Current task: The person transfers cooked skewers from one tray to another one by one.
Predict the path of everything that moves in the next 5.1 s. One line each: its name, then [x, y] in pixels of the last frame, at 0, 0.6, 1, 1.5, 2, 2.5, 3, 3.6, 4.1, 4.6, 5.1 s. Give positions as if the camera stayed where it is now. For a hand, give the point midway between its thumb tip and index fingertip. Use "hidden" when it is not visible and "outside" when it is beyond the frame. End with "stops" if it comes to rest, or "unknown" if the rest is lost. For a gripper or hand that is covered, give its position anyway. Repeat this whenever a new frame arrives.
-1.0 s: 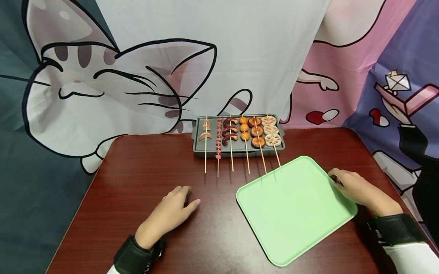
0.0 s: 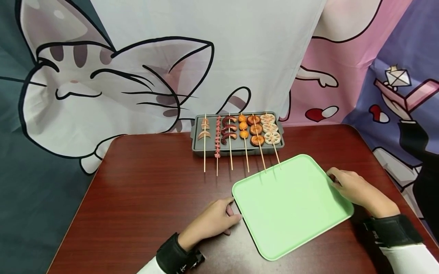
light green tray: [292, 204] [285, 203] [280, 203] [272, 203] [266, 203] [259, 202] [250, 200] [243, 197] stops
left hand: [236, 208] [230, 204] [225, 201] [219, 199] [210, 199] [204, 195] [197, 189] [191, 185] stops
right hand: [324, 181] [320, 185] [316, 187] [310, 194] [305, 198] [299, 197] [291, 197] [285, 196] [283, 194] [283, 177] [276, 159]

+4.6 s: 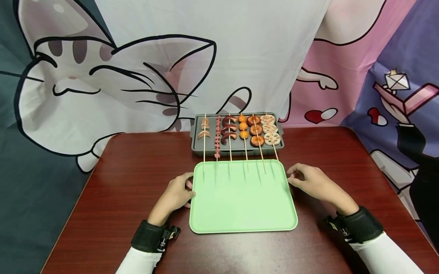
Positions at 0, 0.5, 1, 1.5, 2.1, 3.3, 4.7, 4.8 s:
lotus root slice skewer: [272, 136] [272, 136] [272, 136] [271, 136] [272, 136] [276, 142] [280, 164] [280, 166]
right hand: [283, 177] [276, 160] [272, 158] [270, 159] [269, 159] [274, 169] [279, 197] [280, 199]

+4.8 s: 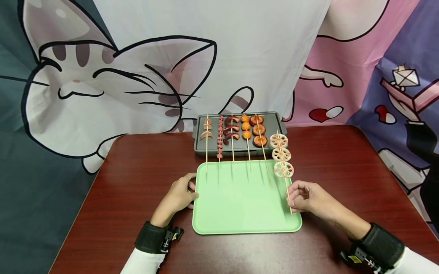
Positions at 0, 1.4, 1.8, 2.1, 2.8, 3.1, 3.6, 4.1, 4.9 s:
lotus root slice skewer: [283, 167] [285, 191] [284, 194] stops
right hand: [283, 200] [288, 226] [288, 229] [288, 230] [287, 227] [287, 225] [289, 200] [284, 175] [276, 153]

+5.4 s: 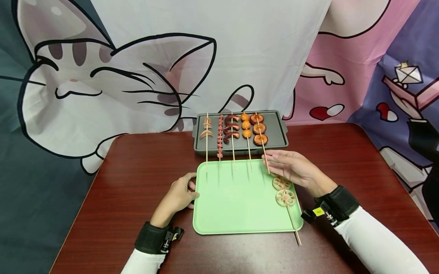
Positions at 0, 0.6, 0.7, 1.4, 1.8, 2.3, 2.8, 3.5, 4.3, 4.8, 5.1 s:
brown mushroom skewer: [261, 139] [261, 139] [262, 139] [262, 139] [263, 140] [265, 142] [266, 147] [270, 157] [271, 171] [272, 179] [272, 183]
right hand: [264, 154] [258, 156] [258, 156] [258, 157] [259, 158] [261, 164] [262, 171] [267, 183] [271, 199] [271, 207] [272, 212]

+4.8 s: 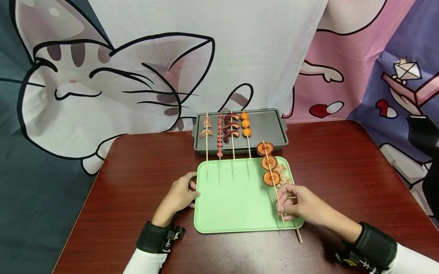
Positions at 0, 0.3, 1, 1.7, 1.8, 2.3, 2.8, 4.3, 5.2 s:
brown mushroom skewer: [272, 177] [272, 181] [272, 190] [271, 194] stops
right hand: [272, 206] [272, 210] [274, 220] [272, 222] [272, 222] [270, 218] [269, 217] [276, 177] [259, 153]

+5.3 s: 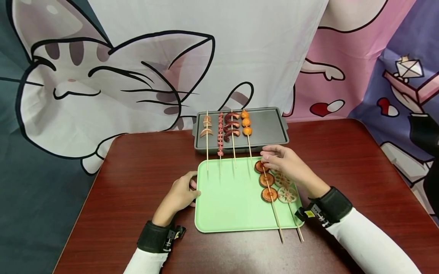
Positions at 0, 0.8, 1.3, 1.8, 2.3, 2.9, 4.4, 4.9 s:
orange ball skewer: [248, 132] [248, 132] [247, 131] [247, 131] [249, 131] [251, 132] [255, 153] [256, 161]
right hand: [259, 152] [250, 151] [245, 153] [244, 152] [245, 153] [246, 158] [254, 188] [255, 197]

